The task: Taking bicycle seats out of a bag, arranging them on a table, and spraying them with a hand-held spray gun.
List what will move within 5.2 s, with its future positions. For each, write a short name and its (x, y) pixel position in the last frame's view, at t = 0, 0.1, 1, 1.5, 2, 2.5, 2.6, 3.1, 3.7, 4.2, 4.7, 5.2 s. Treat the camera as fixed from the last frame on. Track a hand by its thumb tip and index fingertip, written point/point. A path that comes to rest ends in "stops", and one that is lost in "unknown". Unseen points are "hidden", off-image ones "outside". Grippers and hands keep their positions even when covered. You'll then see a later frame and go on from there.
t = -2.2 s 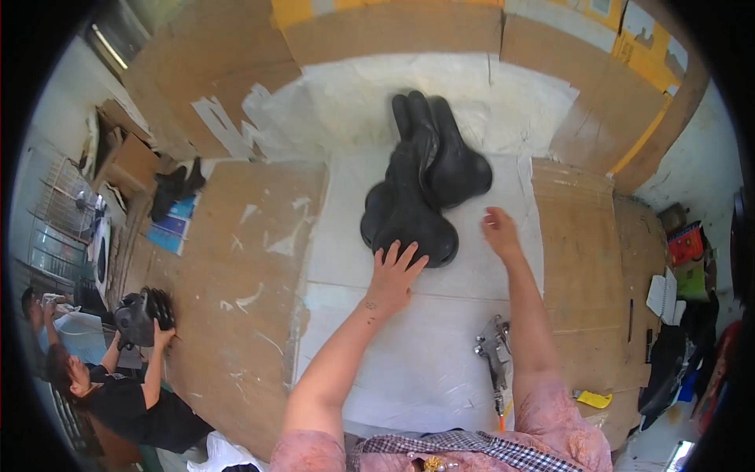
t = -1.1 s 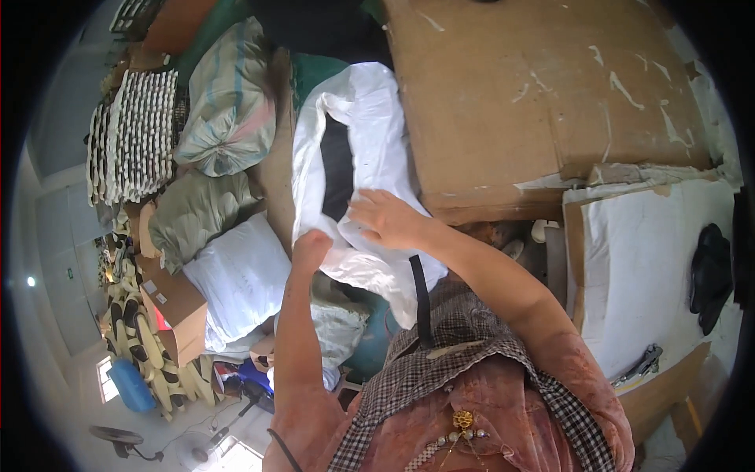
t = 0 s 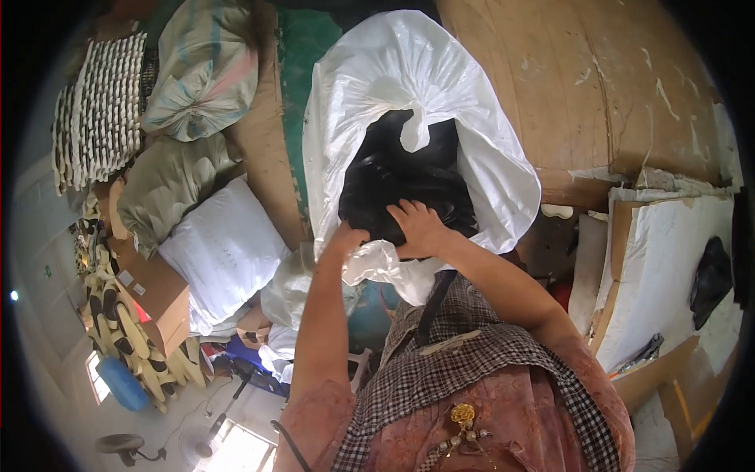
white woven sack: (415, 153) (425, 152) (434, 158) (434, 158) (434, 158) (434, 158) (434, 158) (434, 158) (434, 158) (434, 158) (431, 150) (420, 134)
small stack of black bicycle seats: hidden hidden (413, 222) (424, 225) (431, 226) (433, 220) (435, 228) (559, 144) (701, 280) (689, 279) stops
left hand: (369, 236)/(362, 226) (368, 232)/(363, 221) (417, 233)/(388, 222) (418, 228)/(398, 239) (422, 240)/(417, 239) (434, 239)/(421, 224) (443, 244)/(423, 226) (573, 245)/(579, 198) (676, 302)/(695, 306) (641, 206)/(653, 187) (361, 179)/(334, 159) (413, 107)/(394, 105)
right hand: (397, 247)/(393, 206) (414, 259)/(408, 212) (384, 216)/(372, 181) (390, 179)/(388, 165) (390, 196)/(393, 182) (447, 250)/(448, 218) (450, 251)/(453, 218) (569, 212)/(566, 186) (676, 294)/(675, 288) (636, 362)/(643, 366) (446, 194)/(436, 183) (433, 137)/(457, 142)

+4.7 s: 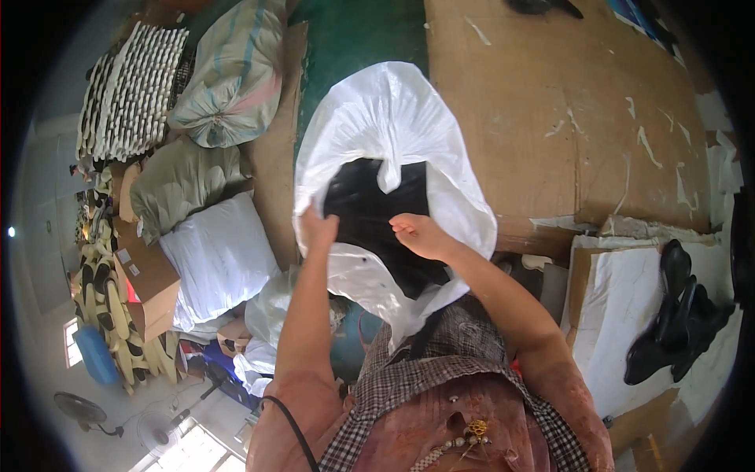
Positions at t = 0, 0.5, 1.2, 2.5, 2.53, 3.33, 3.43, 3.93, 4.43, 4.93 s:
white woven sack: (392, 195) (380, 182) (387, 180) stops
stack of black bicycle seats: hidden (391, 194) (392, 196) (382, 203) (382, 200) (387, 223) (408, 228) (629, 406) (686, 359) (686, 359)
left hand: (332, 217)/(311, 197) (380, 155)/(367, 153) (387, 187)/(376, 153) (371, 220)/(362, 200) (372, 215)/(362, 193) (366, 274)/(364, 248) (393, 286)/(396, 262) (634, 430)/(647, 440) (693, 368)/(717, 339) (432, 138)/(424, 125)
right hand: (398, 234)/(392, 225) (397, 184)/(422, 189) (395, 198)/(422, 210) (387, 206)/(409, 210) (388, 203)/(408, 208) (389, 264)/(407, 242) (415, 277)/(430, 249) (621, 436)/(626, 418) (677, 392)/(671, 385) (668, 315)/(669, 302)

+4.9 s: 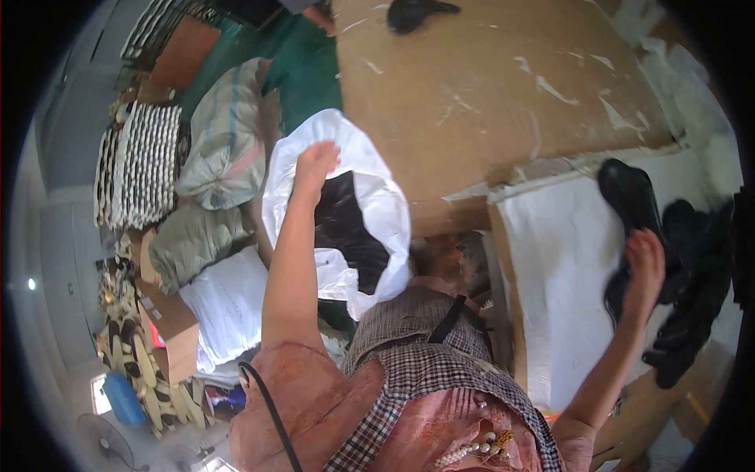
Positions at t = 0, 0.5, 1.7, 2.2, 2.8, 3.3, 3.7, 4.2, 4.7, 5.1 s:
metal spray gun: (606, 408) (606, 408) (606, 408) (606, 408) (606, 408) (606, 408) (611, 407) (588, 449) outside outside
stack of black bicycle seats: hidden (341, 220) (321, 213) (306, 228) (659, 353) (639, 339) (639, 334) (647, 337) stops
black bicycle seat: hidden hidden hidden hidden hidden hidden (596, 369) (595, 372) (617, 363) (642, 311)
left hand: (341, 151)/(340, 145) (329, 221)/(332, 228) (321, 233)/(324, 230) (323, 282)/(313, 267) (587, 411)/(606, 347) (582, 350)/(615, 323) (599, 354)/(618, 327) (607, 355)/(632, 339) (635, 356)/(646, 349) (662, 298)/(667, 277)
right hand: (644, 248)/(644, 235) (330, 191)/(329, 182) (314, 218)/(307, 204) (344, 266)/(333, 240) (665, 370)/(695, 347) (639, 398)/(653, 402) (589, 402)/(614, 400) (572, 437)/(593, 442) outside outside

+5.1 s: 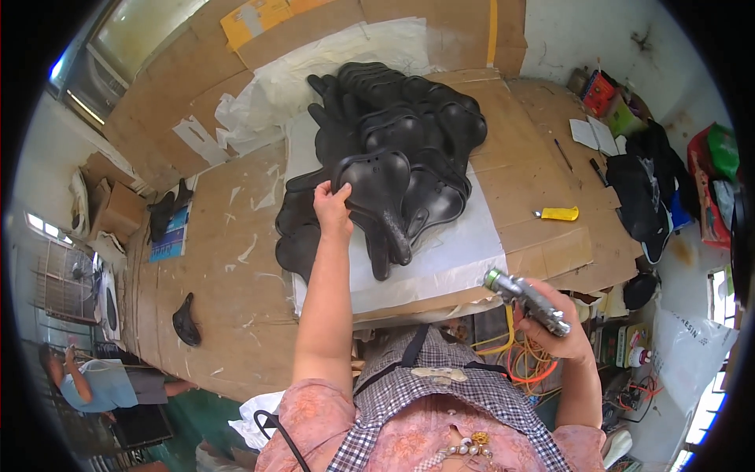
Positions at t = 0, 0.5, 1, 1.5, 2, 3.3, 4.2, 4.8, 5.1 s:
metal spray gun: (528, 301) (445, 320) (360, 323) (382, 339) (390, 318) (421, 350) (490, 377) (520, 323) (555, 312)
black bicycle seat: (377, 191) (313, 209) (245, 234) stops
black bicycle seat: (295, 254) (295, 254) (317, 252) (279, 238) (221, 242) (189, 237) stops
black bicycle seat: hidden (370, 214) (370, 214) (370, 214) (370, 214) (370, 214) (395, 185) (276, 181) (216, 208)
left hand: (348, 184)/(335, 180) (273, 219)/(266, 218) (290, 259)/(289, 257) (265, 241)/(261, 239) (252, 259)/(256, 257) (287, 228)/(284, 226) (369, 166)/(372, 153) (249, 188)/(236, 186) (312, 152)/(305, 140)
right hand: (521, 329)/(521, 287) (452, 347)/(451, 302) (375, 353)/(372, 311) (399, 362)/(388, 321) (406, 342)/(404, 299) (418, 372)/(430, 336) (477, 398)/(498, 360) (505, 346)/(519, 309) (542, 331)/(554, 301)

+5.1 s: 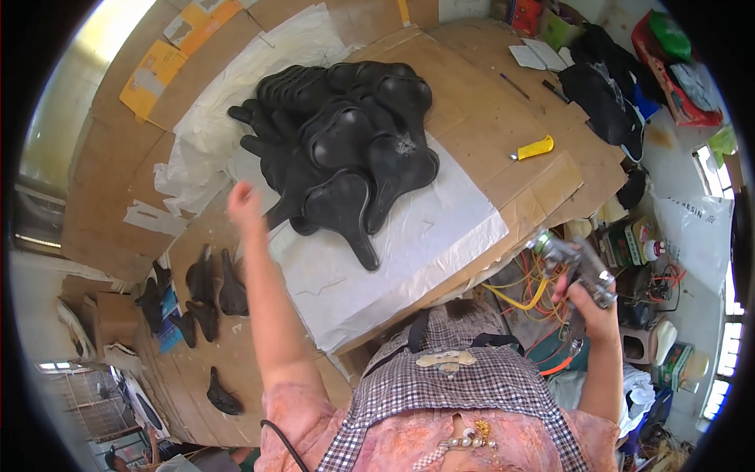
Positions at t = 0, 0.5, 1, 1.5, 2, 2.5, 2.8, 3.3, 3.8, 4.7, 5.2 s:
metal spray gun: (576, 267) (538, 293) (528, 280) (539, 202) (513, 183) (495, 186) (515, 213) (521, 209) (491, 203) (436, 220) (422, 229)
black bicycle seat: (399, 169) (353, 132) (163, 275) (163, 275) hidden hidden hidden hidden hidden hidden hidden
black bicycle seat: (342, 210) (342, 210) (347, 204) (313, 214) (161, 263) stops
black bicycle seat: hidden hidden (344, 145) (344, 145) (343, 140) (187, 325) (195, 314) (195, 314) (195, 314) hidden hidden
black bicycle seat: hidden hidden hidden (341, 201) (341, 201) (341, 201) (328, 204) (311, 196) (168, 315) hidden hidden
black bicycle seat: hidden hidden hidden hidden hidden (340, 153) (340, 153) (340, 153) (295, 182) (194, 319) (194, 319)
black bicycle seat: hidden hidden hidden hidden hidden (259, 226) (259, 226) (259, 226) (259, 226) (272, 218) (296, 216)
left hand: (258, 192)/(246, 182) (317, 155)/(308, 147) (305, 219)/(300, 218) (290, 222)/(284, 215) (320, 161)/(309, 157) (324, 227)/(319, 232) (340, 217)/(334, 219) (319, 222)/(317, 214) (306, 212)/(299, 209) (299, 219)/(316, 219) (299, 235)/(295, 224)
right hand: (570, 291)/(569, 251) (541, 320)/(533, 275) (521, 318)/(518, 258) (541, 240)/(534, 185) (521, 208)/(504, 171) (502, 224)/(480, 178) (521, 240)/(500, 194) (523, 233)/(509, 193) (492, 228)/(480, 192) (447, 250)/(423, 207) (433, 265)/(405, 219)

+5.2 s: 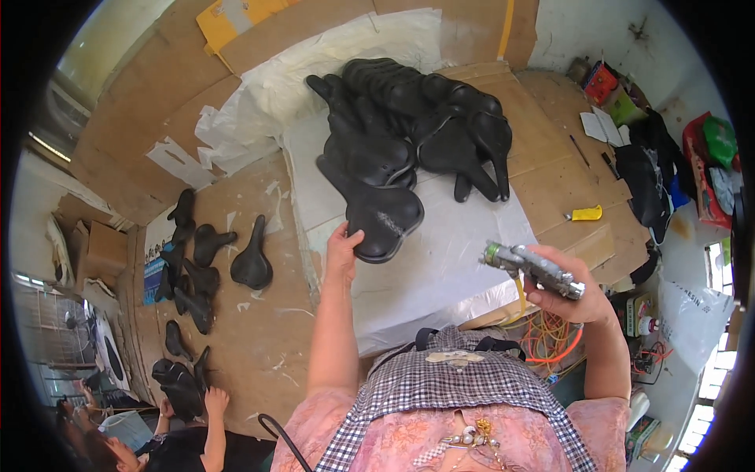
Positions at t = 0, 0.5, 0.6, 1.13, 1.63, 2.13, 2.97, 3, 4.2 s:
metal spray gun: (533, 269) (527, 216) (529, 205) (518, 235) (519, 203) (513, 201) (521, 207) (522, 204) (470, 152)
black bicycle seat: (377, 212) (338, 197) (359, 173) (281, 167) (224, 204) stops
black bicycle seat: hidden hidden hidden (379, 174) (383, 185) (320, 177) (192, 187) stops
black bicycle seat: hidden hidden hidden hidden hidden (381, 201) (364, 138) (364, 138) (220, 218)
black bicycle seat: hidden hidden hidden hidden (377, 122) (377, 122) (377, 122) (377, 122) (279, 118)
left hand: (361, 231)/(357, 218) (324, 211)/(325, 199) (335, 191)/(337, 182) (274, 190)/(268, 181) (369, 206)/(357, 201) (305, 201)/(306, 191) (363, 167)/(354, 158) (365, 169)/(357, 159) (262, 177)/(268, 170)
right hand: (531, 302)/(523, 257) (515, 251)/(515, 205) (521, 239)/(520, 189) (517, 263)/(512, 222) (512, 237)/(510, 188) (505, 232)/(503, 192) (512, 231)/(511, 196) (513, 229)/(513, 193) (460, 180)/(463, 148)

